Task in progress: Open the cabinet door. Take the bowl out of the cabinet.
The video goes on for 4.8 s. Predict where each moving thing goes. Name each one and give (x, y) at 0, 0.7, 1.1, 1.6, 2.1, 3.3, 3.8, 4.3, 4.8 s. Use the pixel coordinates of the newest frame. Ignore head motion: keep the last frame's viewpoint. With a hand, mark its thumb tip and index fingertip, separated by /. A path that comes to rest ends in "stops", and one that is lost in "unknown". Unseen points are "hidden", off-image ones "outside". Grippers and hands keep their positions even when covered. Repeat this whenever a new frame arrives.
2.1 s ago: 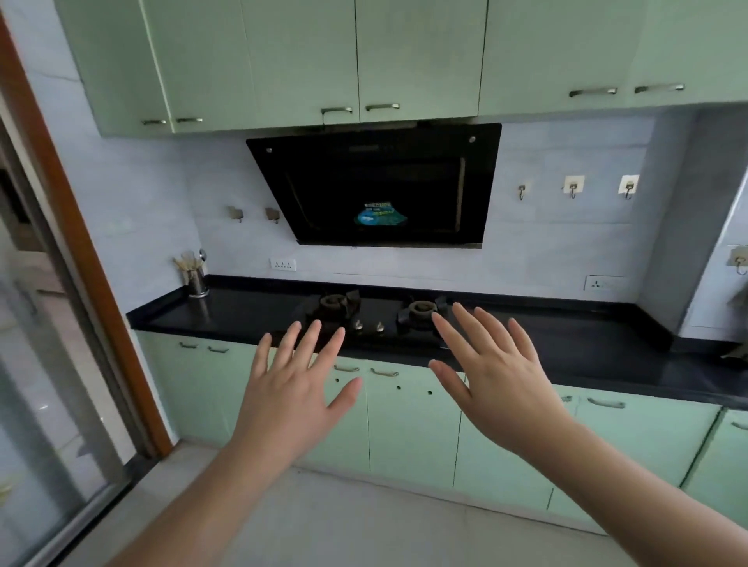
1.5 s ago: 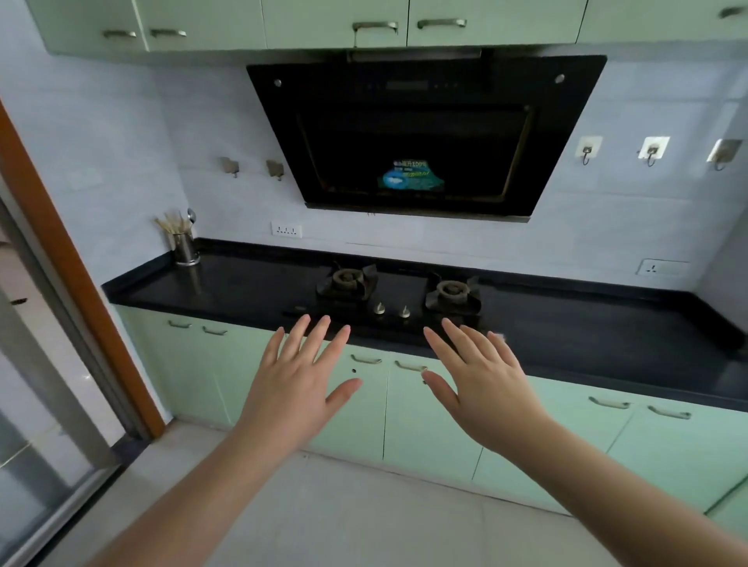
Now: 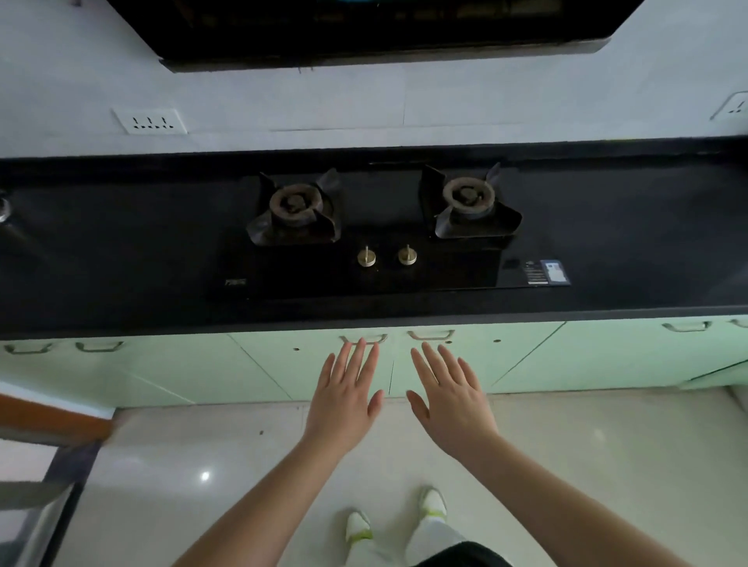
mint green cabinet door: (306, 368) (306, 368) (311, 373) (303, 382) (292, 402) (284, 413) (271, 424) (240, 431) (238, 431)
mint green cabinet door: (485, 355) (485, 355) (471, 358) (481, 371) (513, 406) (544, 416) (545, 387) stops
left hand: (380, 391)/(370, 352) (388, 364)/(379, 336) (385, 378)/(373, 349) (374, 424)/(360, 403) (332, 468)/(303, 458) (320, 512)/(316, 480) (263, 552)/(261, 512) outside/(177, 542) (206, 545)/(207, 499)
right hand: (409, 388)/(416, 347) (410, 359)/(421, 328) (417, 361)/(420, 338) (428, 404)/(446, 396) (502, 477)/(526, 468) (587, 530)/(594, 490) (457, 534)/(460, 484) (352, 548)/(360, 492) (353, 523)/(367, 470)

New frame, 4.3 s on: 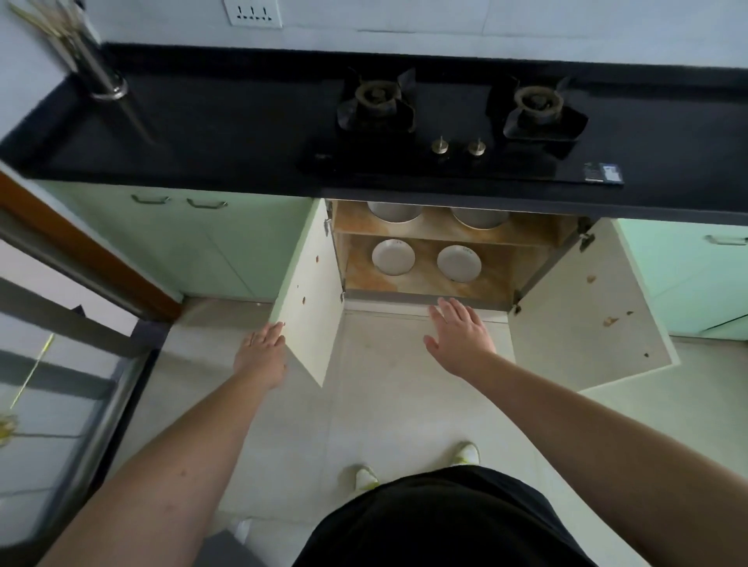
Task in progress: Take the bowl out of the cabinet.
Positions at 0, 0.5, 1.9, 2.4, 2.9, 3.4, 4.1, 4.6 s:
mint green cabinet door: (311, 292) (313, 285) (309, 260) stops
white shallow bowl with "Life" print: (395, 210) (395, 210) (395, 210) (395, 210) (395, 210) (396, 211) (399, 218) (399, 226)
left hand: (283, 358)/(281, 332) (307, 330)/(306, 304) (392, 248)/(384, 230) (386, 240)/(381, 231) (387, 231)/(379, 230) (370, 207)/(367, 206) (355, 202)/(364, 207) (361, 208)/(367, 218)
right hand: (425, 330)/(432, 299) (430, 310)/(440, 281) (408, 242)/(415, 225) (407, 244)/(411, 232) (412, 226)/(416, 223) (414, 213)/(415, 209) (426, 213)/(423, 213) (432, 216)/(424, 216)

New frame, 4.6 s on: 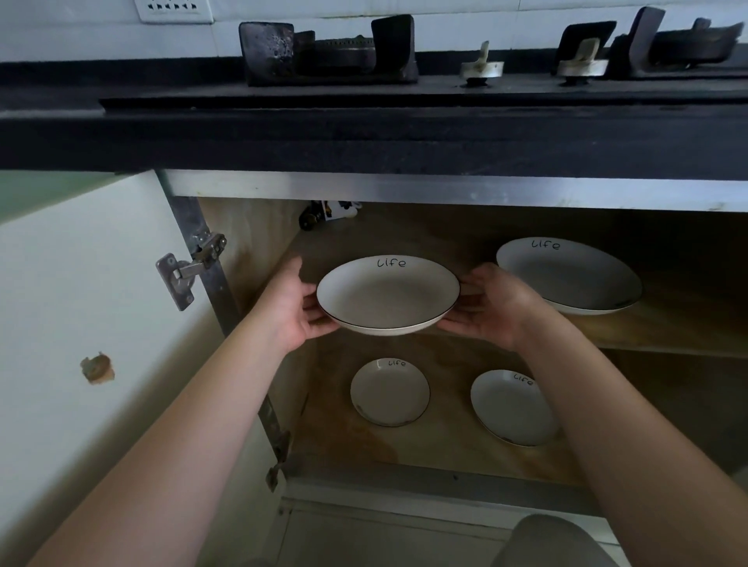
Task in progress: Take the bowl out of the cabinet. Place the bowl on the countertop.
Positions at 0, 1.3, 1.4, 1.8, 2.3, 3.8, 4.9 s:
white shallow bowl with "Life" print: (388, 293) (301, 309) (198, 301) hidden hidden hidden hidden
left hand: (303, 259)/(323, 290) (107, 405)/(199, 410) outside/(123, 446) unknown
right hand: (467, 278)/(448, 282) (552, 358)/(494, 370) (583, 384)/(512, 386) unknown

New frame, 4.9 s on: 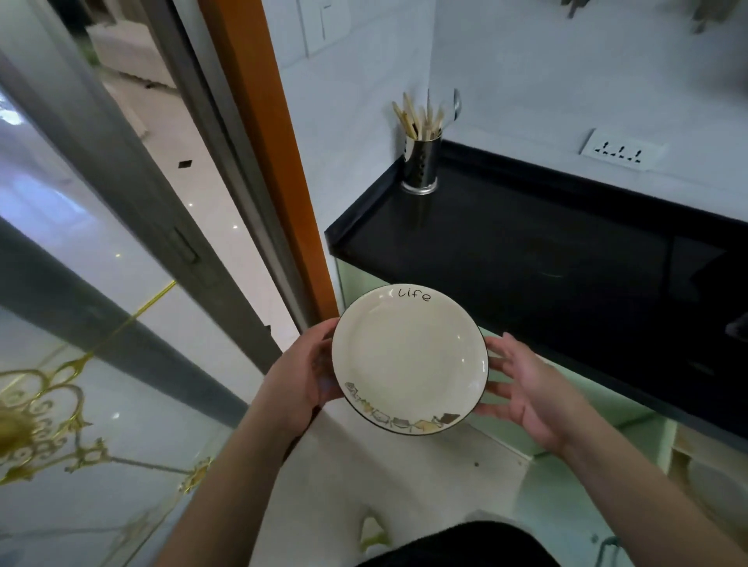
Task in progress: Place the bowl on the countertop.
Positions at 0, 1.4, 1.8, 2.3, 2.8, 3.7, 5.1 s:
white shallow bowl with "Life" print: (409, 359) (433, 233) (425, 222) (420, 217) stops
left hand: (350, 333)/(353, 322) (386, 207)/(403, 215) (386, 199)/(400, 204) (382, 192)/(396, 199) (376, 199)/(385, 209) (385, 197)/(387, 201) (586, 334)/(616, 325)
right hand: (498, 335)/(473, 340) (495, 228)/(474, 246) (485, 221)/(465, 236) (479, 215)/(459, 230) (481, 222)/(462, 238) (475, 221)/(467, 236) (605, 382)/(655, 396)

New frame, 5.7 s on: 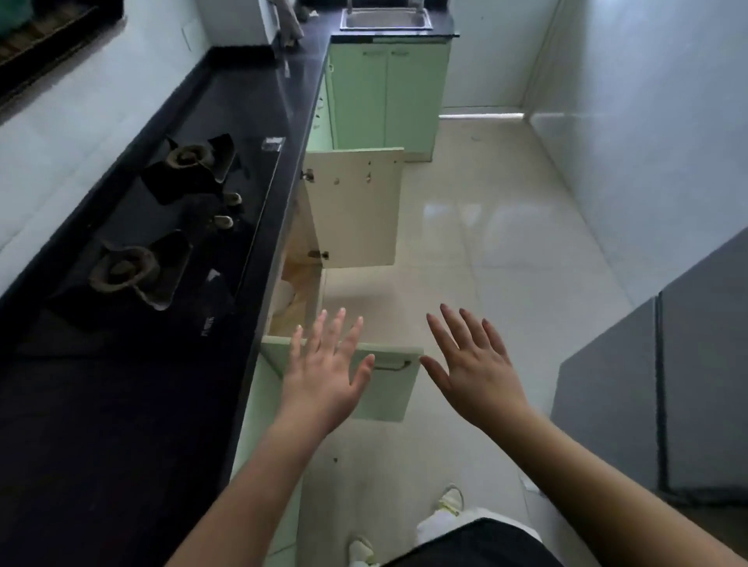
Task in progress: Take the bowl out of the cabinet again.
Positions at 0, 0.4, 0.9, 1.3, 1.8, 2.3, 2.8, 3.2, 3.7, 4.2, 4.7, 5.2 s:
left hand: (369, 353)/(356, 310) (492, 319)/(481, 279) (531, 285)/(519, 249) (509, 231)/(502, 204) (521, 178)/(513, 157) (493, 161)/(477, 148) (406, 148)/(378, 150) (352, 155)/(327, 156) (339, 173)/(317, 182) (332, 220)/(313, 227) (310, 252)/(294, 259) (294, 266)/(276, 269)
right hand: (425, 354)/(433, 313) (541, 333)/(553, 297) (573, 295)/(588, 261) (555, 243)/(562, 217) (562, 189)/(568, 171) (531, 154)/(526, 143) (429, 139)/(415, 130) (373, 137)/(356, 131) (341, 156)/(322, 159) (334, 213)/(319, 215) (314, 248)/(299, 244) (299, 259)/(285, 255)

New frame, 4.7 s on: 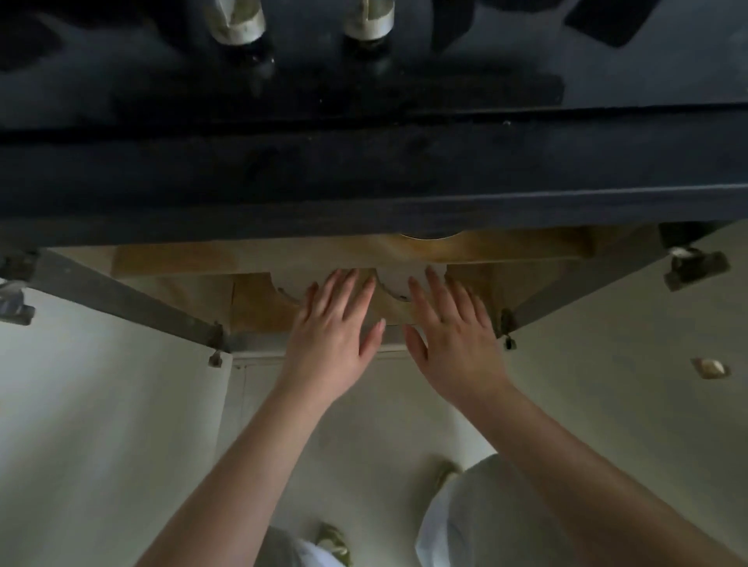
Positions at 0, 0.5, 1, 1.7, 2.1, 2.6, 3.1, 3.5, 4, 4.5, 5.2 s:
white shallow bowl with "Life" print: (430, 235) (430, 235) (430, 235) (430, 235) (430, 235) (414, 226) (415, 234) (403, 270) (387, 311) (370, 517) hidden
left hand: (380, 319)/(364, 280) (376, 284)/(362, 248) (387, 275)/(377, 234) (408, 258)/(395, 239) (358, 214)/(356, 183) (322, 200)/(343, 197) (326, 199)/(349, 215) (310, 240)/(334, 242) (293, 286)/(316, 285) (181, 509)/(247, 486) unknown
right hand: (406, 325)/(417, 283) (392, 293)/(402, 259) (408, 286)/(423, 251) (425, 274)/(433, 245) (498, 222)/(503, 201) (527, 217)/(484, 216) (517, 210)/(491, 204) (514, 240)/(466, 248) (491, 284)/(451, 287) (549, 459)/(485, 482) unknown

